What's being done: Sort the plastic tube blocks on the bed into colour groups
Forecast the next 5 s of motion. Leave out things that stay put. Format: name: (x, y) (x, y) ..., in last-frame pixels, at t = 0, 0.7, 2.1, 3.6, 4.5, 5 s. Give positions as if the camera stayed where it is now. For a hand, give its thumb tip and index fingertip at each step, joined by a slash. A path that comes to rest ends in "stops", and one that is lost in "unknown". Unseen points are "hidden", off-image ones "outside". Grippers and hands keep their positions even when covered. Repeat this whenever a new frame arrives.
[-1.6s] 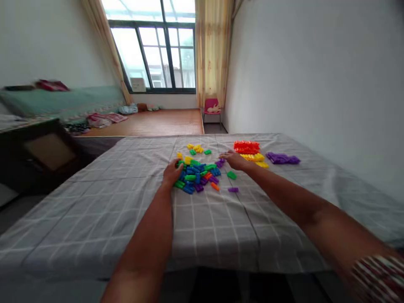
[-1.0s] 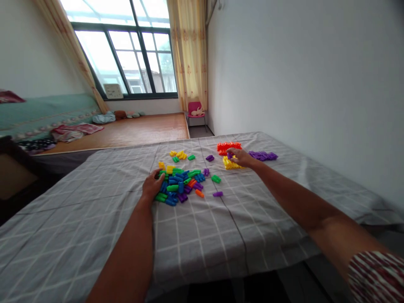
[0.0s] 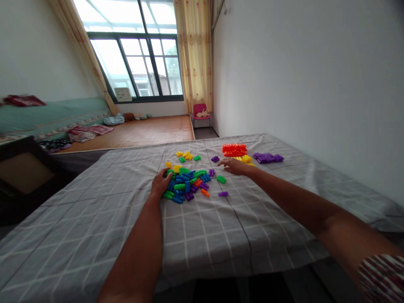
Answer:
purple tube block: (212, 173) (255, 151) hidden hidden hidden hidden
purple tube block: (215, 159) (215, 159) (214, 159) (275, 153) (270, 154) hidden
left hand: (172, 173)/(171, 168) (172, 172)/(170, 168) (173, 172)/(171, 168) (172, 172)/(169, 168) (172, 172)/(170, 168) (162, 168)/(164, 167)
right hand: (223, 169)/(219, 165) (255, 153)/(253, 150) (217, 161)/(212, 161) (273, 153)/(276, 154) (268, 151)/(269, 152) (210, 175)/(207, 174)

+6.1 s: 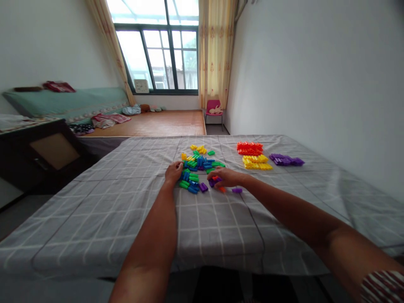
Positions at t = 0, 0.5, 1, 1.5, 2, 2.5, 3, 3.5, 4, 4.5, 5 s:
purple tube block: (212, 183) (278, 148) (279, 155) hidden hidden hidden hidden hidden hidden hidden hidden
blue tube block: hidden hidden hidden hidden (207, 166) (237, 165) (233, 173) (232, 175) (233, 174) (230, 176) (227, 171)
left hand: (181, 165)/(183, 164) (180, 165)/(181, 164) (181, 165)/(181, 165) (185, 161)/(189, 165) (182, 162)/(186, 165) (182, 164)/(184, 167) (193, 165)/(194, 164) (180, 160)/(183, 165) (189, 162)/(192, 163) (184, 161)/(187, 162) (186, 162)/(189, 164)
right hand: (216, 187)/(208, 182) (279, 153)/(273, 146) (284, 155)/(276, 154) (234, 169)/(229, 168) (207, 170)/(204, 165) (231, 171)/(233, 165) (235, 174)/(232, 169) (233, 179)/(231, 173) (236, 178)/(232, 170) (235, 176)/(232, 172) (231, 169)/(231, 169)

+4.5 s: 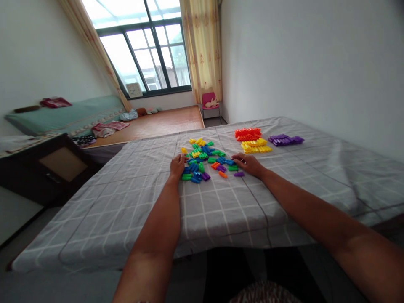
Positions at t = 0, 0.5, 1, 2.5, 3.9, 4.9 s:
green tube block: hidden hidden (211, 150) (260, 158) (260, 159) (263, 161)
right hand: (235, 161)/(231, 158) (230, 155)/(230, 155) (214, 154)/(212, 150) (263, 158)/(255, 155) (261, 158)/(260, 153) (208, 181)/(203, 175)

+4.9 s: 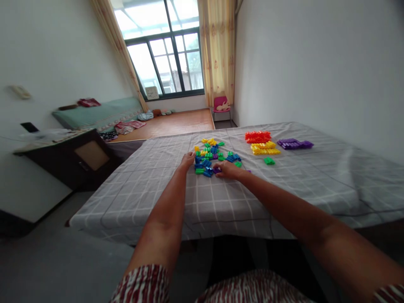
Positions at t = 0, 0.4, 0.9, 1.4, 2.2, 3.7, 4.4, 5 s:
green tube block: hidden hidden hidden hidden hidden (215, 158) (196, 151) (190, 155)
yellow tube block: hidden hidden hidden hidden hidden hidden (216, 151) (237, 142)
left hand: (196, 152)/(196, 158) (187, 156)/(190, 157) (192, 158)/(195, 160) (192, 158)/(195, 160) (193, 156)/(194, 154) (194, 155)/(197, 159) (200, 152)/(198, 147) (201, 159)/(199, 154)
right hand: (217, 176)/(213, 170) (219, 165)/(217, 164) (215, 142)/(213, 138) (204, 135)/(208, 141) unknown

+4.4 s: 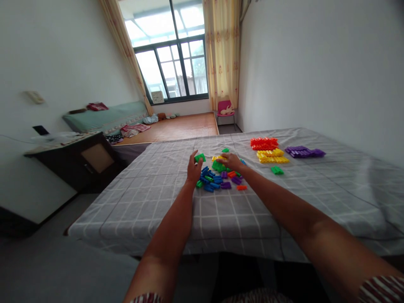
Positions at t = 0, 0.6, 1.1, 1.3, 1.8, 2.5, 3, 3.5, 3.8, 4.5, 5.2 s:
green tube block: (200, 157) (193, 162) stops
yellow tube block: (220, 158) (243, 149) (284, 162) (283, 165) (282, 162) (281, 159) (281, 159) (281, 159) (281, 159) (281, 159) hidden
blue tube block: hidden hidden hidden hidden (233, 156) (229, 159) (270, 149) (306, 165) (310, 166) stops
left hand: (204, 159)/(203, 153) (205, 166)/(203, 160) (197, 161)/(199, 161) (196, 162)/(198, 162) (196, 164)/(198, 163) (204, 165)/(207, 168) stops
right hand: (216, 160)/(219, 161) (245, 147)/(246, 147) (291, 162)/(293, 163) (290, 163)/(292, 164) (275, 153)/(276, 153) (231, 164)/(226, 160) (270, 148)/(269, 149) (309, 160)/(310, 164) (305, 168)/(308, 167) (309, 170)/(313, 166) (260, 162)/(257, 158)

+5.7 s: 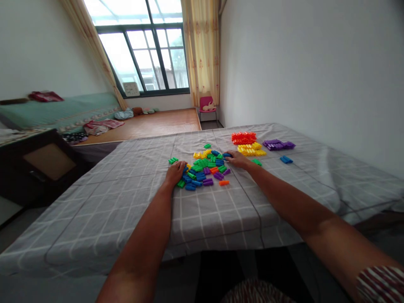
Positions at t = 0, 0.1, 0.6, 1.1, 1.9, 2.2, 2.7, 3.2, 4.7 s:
blue tube block: (227, 155) (230, 155) (302, 148) (294, 158) stops
blue tube block: hidden hidden hidden hidden (220, 162) (220, 162) (231, 156) (303, 147) (301, 158)
right hand: (225, 159)/(223, 157) (227, 157)/(227, 159) (297, 149)/(294, 145) (299, 160)/(300, 155) (280, 149)/(278, 146) (228, 159)/(227, 156) (229, 153)/(228, 148) (302, 147)/(305, 145) (214, 155)/(213, 153)

